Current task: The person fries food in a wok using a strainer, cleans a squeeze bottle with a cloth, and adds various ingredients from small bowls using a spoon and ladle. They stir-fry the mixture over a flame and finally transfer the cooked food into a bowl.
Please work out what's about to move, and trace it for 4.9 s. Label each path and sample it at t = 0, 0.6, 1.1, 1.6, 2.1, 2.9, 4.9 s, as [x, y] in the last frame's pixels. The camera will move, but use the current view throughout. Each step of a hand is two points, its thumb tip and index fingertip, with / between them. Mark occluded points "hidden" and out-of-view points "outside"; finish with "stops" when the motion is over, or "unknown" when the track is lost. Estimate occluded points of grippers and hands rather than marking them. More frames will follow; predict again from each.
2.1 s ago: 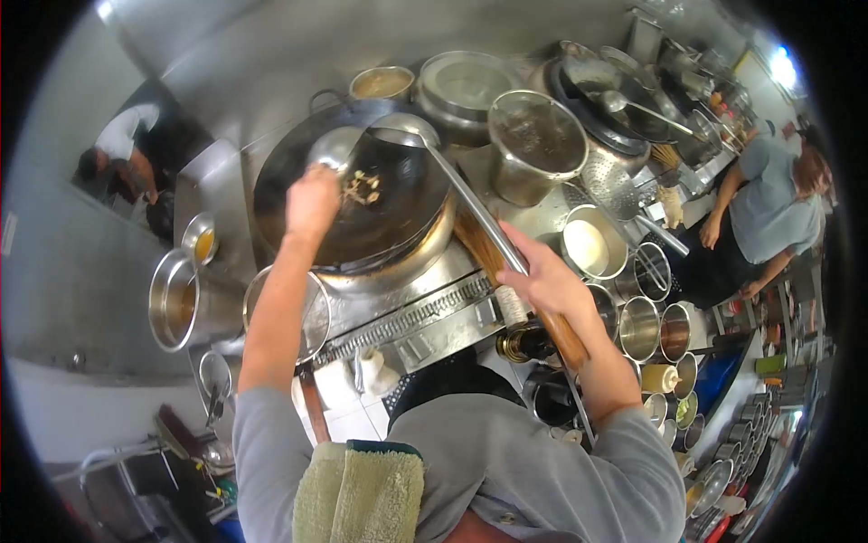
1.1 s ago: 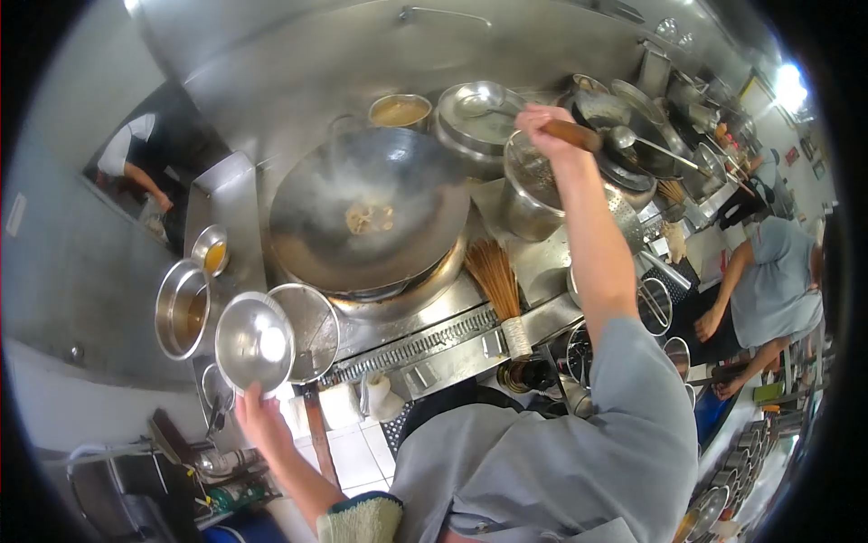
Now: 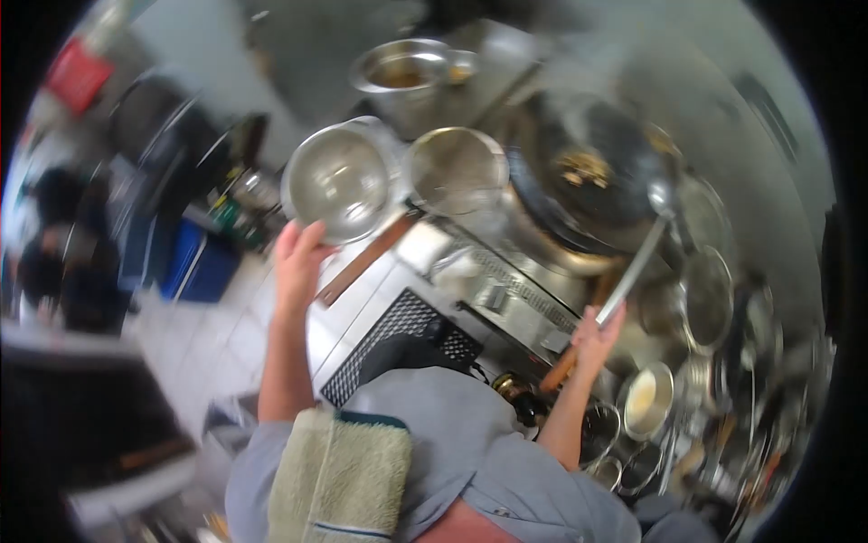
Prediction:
long steel ladle with wooden handle: [624, 285] [684, 259] [717, 276] [714, 232] [709, 217] [478, 204] [623, 268]
small steel bowl: [339, 183] [300, 270] [419, 211] [414, 235] [450, 140] [432, 127] [229, 476]
left hand: [314, 226]/[320, 216] [293, 311]/[290, 298] [389, 230]/[384, 227] [382, 241]/[376, 239] [416, 155]/[420, 151] [419, 149]/[417, 148] [231, 499]/[234, 500]
right hand: [590, 310]/[621, 296] [669, 273]/[674, 262] [698, 295]/[702, 286] [716, 225]/[717, 233] [734, 244]/[709, 220] [468, 253]/[478, 225] [635, 306]/[618, 286]

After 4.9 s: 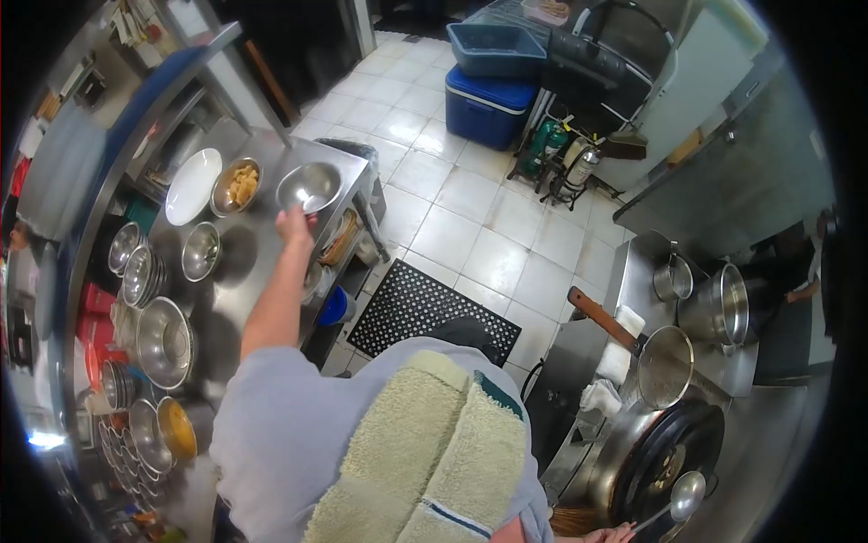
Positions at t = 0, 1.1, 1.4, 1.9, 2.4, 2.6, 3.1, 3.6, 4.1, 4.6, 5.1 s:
long steel ladle with wooden handle: [648, 521] outside outside outside outside outside outside outside outside outside outside
small steel bowl: [309, 187] [223, 281] [203, 307] stops
left hand: [300, 202]/[298, 205] [657, 487]/[672, 490] [539, 512]/[541, 524] [460, 542]/[467, 539] outside outside outside outside outside outside/[490, 542] outside/[492, 540]
right hand: [625, 540]/[632, 524] outside outside outside outside outside outside outside outside outside outside

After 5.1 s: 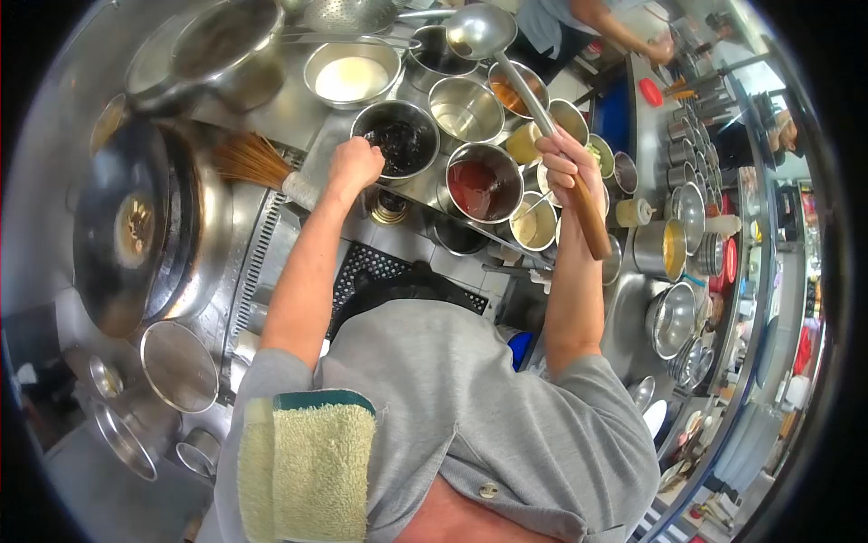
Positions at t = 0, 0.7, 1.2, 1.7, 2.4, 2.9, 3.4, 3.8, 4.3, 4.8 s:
long steel ladle with wooden handle: [534, 109] [543, 187] [545, 210] [550, 203] [548, 190] [161, 216] [133, 225] [139, 224] [152, 227] [150, 254]
metal sauce spoon: [378, 145] [381, 168] [373, 161] [382, 154] [394, 152] hidden hidden hidden hidden hidden
left hand: [376, 148]/[368, 156] [356, 186]/[363, 197] [353, 184]/[351, 187] [365, 185]/[359, 183] [397, 165]/[377, 165] [277, 363]/[268, 351] [210, 373]/[201, 367] [145, 285]/[145, 291] [157, 269]/[146, 271] [159, 325]/[142, 320]
right hand: [562, 134]/[555, 132] [585, 226]/[553, 199] [579, 244]/[548, 220] [581, 236]/[559, 217] [580, 220]/[554, 197] [199, 212]/[186, 208] [154, 229]/[145, 219] [171, 235]/[152, 222] [170, 241]/[159, 227] [186, 267]/[157, 240]

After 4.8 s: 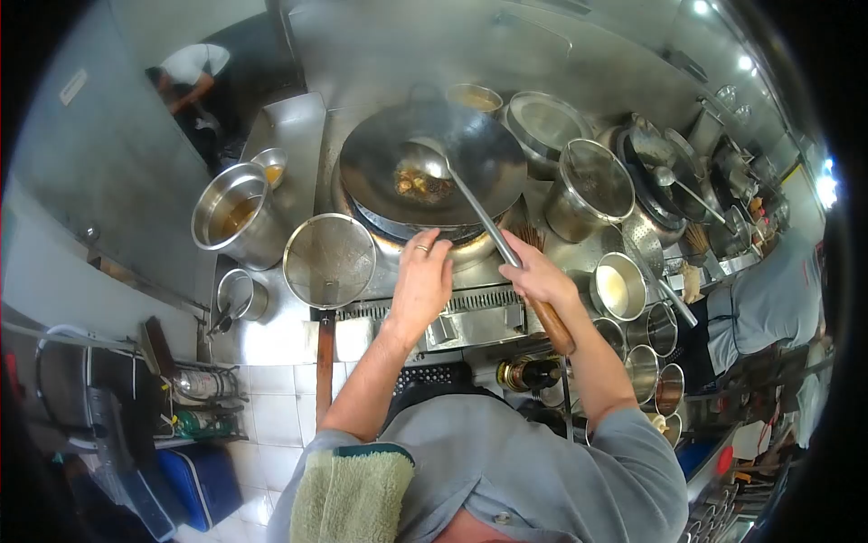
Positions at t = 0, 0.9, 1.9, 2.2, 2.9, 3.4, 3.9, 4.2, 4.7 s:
long steel ladle with wooden handle: [490, 228] [483, 210] [482, 464] [504, 501] [513, 507] [514, 509] [508, 494] [519, 496] [528, 512]
small metal seasoning spoon: hidden hidden [609, 466] [611, 500] [604, 486] [616, 495] [642, 496] [639, 476] [638, 475]
left hand: [447, 257]/[447, 240] [442, 255]/[442, 236] [440, 499]/[456, 497] [469, 534]/[469, 532] [481, 537]/[478, 533] [479, 536]/[478, 532] [469, 518]/[470, 514] [473, 528]/[470, 521] outside/[483, 542]
right hand: [502, 268]/[497, 229] [491, 243]/[491, 206] [634, 460]/[631, 458] [608, 506]/[608, 501] [616, 494]/[609, 489] [632, 511]/[626, 503] [649, 515]/[645, 508] [648, 486]/[642, 482] [647, 489]/[641, 483]

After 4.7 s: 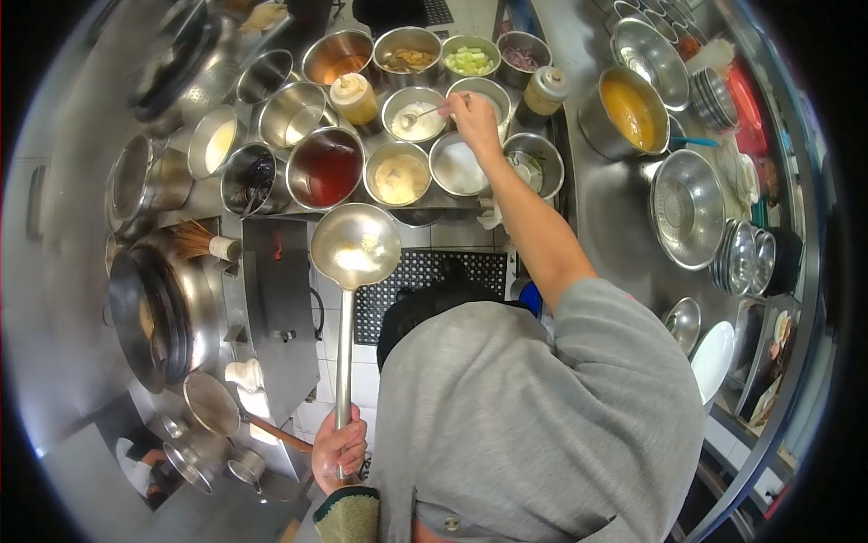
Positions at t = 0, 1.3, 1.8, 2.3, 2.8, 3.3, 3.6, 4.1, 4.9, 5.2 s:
long steel ladle with wooden handle: [345, 346] [332, 353] [347, 336] [345, 326] [345, 323] [348, 331] [351, 334] [358, 334] [370, 329] [342, 338]
small metal seasoning spoon: [425, 113] [407, 162] [493, 107] [487, 111] [488, 110] [489, 108] [490, 111] [500, 109] [523, 106] [497, 112]
left hand: [355, 424]/[353, 416] [344, 411]/[342, 404] [354, 420]/[351, 411] [347, 419]/[345, 410] [347, 417]/[346, 409] [352, 421]/[351, 413] [356, 422]/[355, 414] [360, 422]/[358, 412] [360, 411]/[365, 402] [347, 431]/[349, 415]
right hand: [455, 96]/[448, 104] [464, 126]/[449, 134] [520, 96]/[513, 101] [506, 101]/[501, 106] [516, 102]/[508, 106] [516, 101]/[508, 105] [519, 103]/[509, 108] [547, 106]/[532, 108] [546, 97]/[547, 107] [511, 88]/[530, 81]

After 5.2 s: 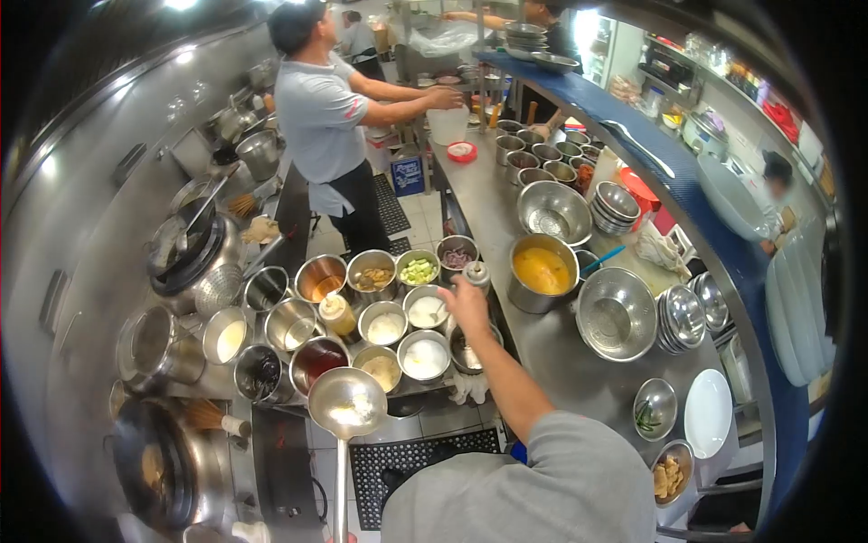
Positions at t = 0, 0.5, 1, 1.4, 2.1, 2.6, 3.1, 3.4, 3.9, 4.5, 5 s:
long steel ladle with wooden handle: [342, 482] [288, 536] outside [148, 541] [143, 497] [145, 502] [149, 499] [145, 509] stops
squeeze bottle of amber oil: [338, 316] [338, 316] [329, 288] [192, 298] [140, 363] [146, 370] [139, 394] [132, 417] stops
left hand: outside/[351, 540] outside outside outside [147, 504]/[148, 509] [159, 512]/[161, 515] [158, 505]/[160, 511] [155, 510]/[158, 515] [151, 506]/[155, 513] stops
right hand: [441, 292]/[454, 282] [371, 323]/[370, 293] [306, 301]/[311, 268] [168, 313]/[165, 276] [119, 370]/[121, 348] [122, 373]/[129, 361] [123, 408]/[120, 378] [134, 434]/[118, 413] [140, 433]/[128, 430] stops

